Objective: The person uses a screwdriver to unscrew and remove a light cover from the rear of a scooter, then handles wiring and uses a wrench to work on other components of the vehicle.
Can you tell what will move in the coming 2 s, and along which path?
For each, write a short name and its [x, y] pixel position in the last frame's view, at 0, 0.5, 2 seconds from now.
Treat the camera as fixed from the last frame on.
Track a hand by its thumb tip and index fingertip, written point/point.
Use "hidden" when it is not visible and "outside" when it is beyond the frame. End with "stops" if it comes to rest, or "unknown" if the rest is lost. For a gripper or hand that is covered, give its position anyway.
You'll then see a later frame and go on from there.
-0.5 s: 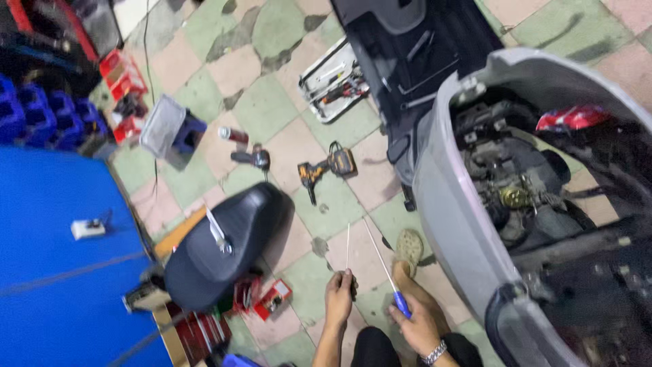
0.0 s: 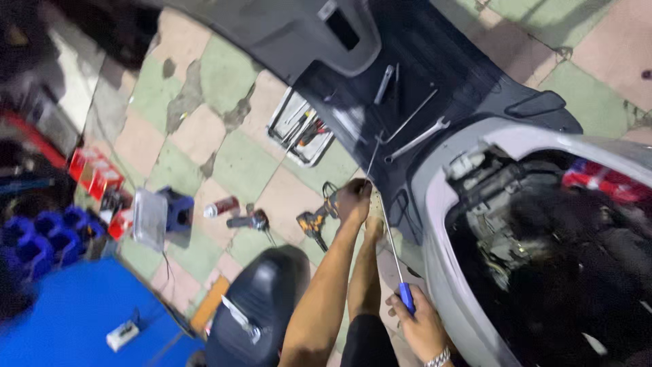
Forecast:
long blue-handled screwdriver: [397, 267] [380, 247] [369, 257]
thin yellow-handled screwdriver: [370, 168] [423, 149] [423, 149]
left hand: [368, 185]/[364, 182] [400, 142]/[399, 133] [405, 131]/[407, 131]
right hand: [393, 295]/[394, 292] [361, 272]/[363, 275] [352, 282]/[354, 281]

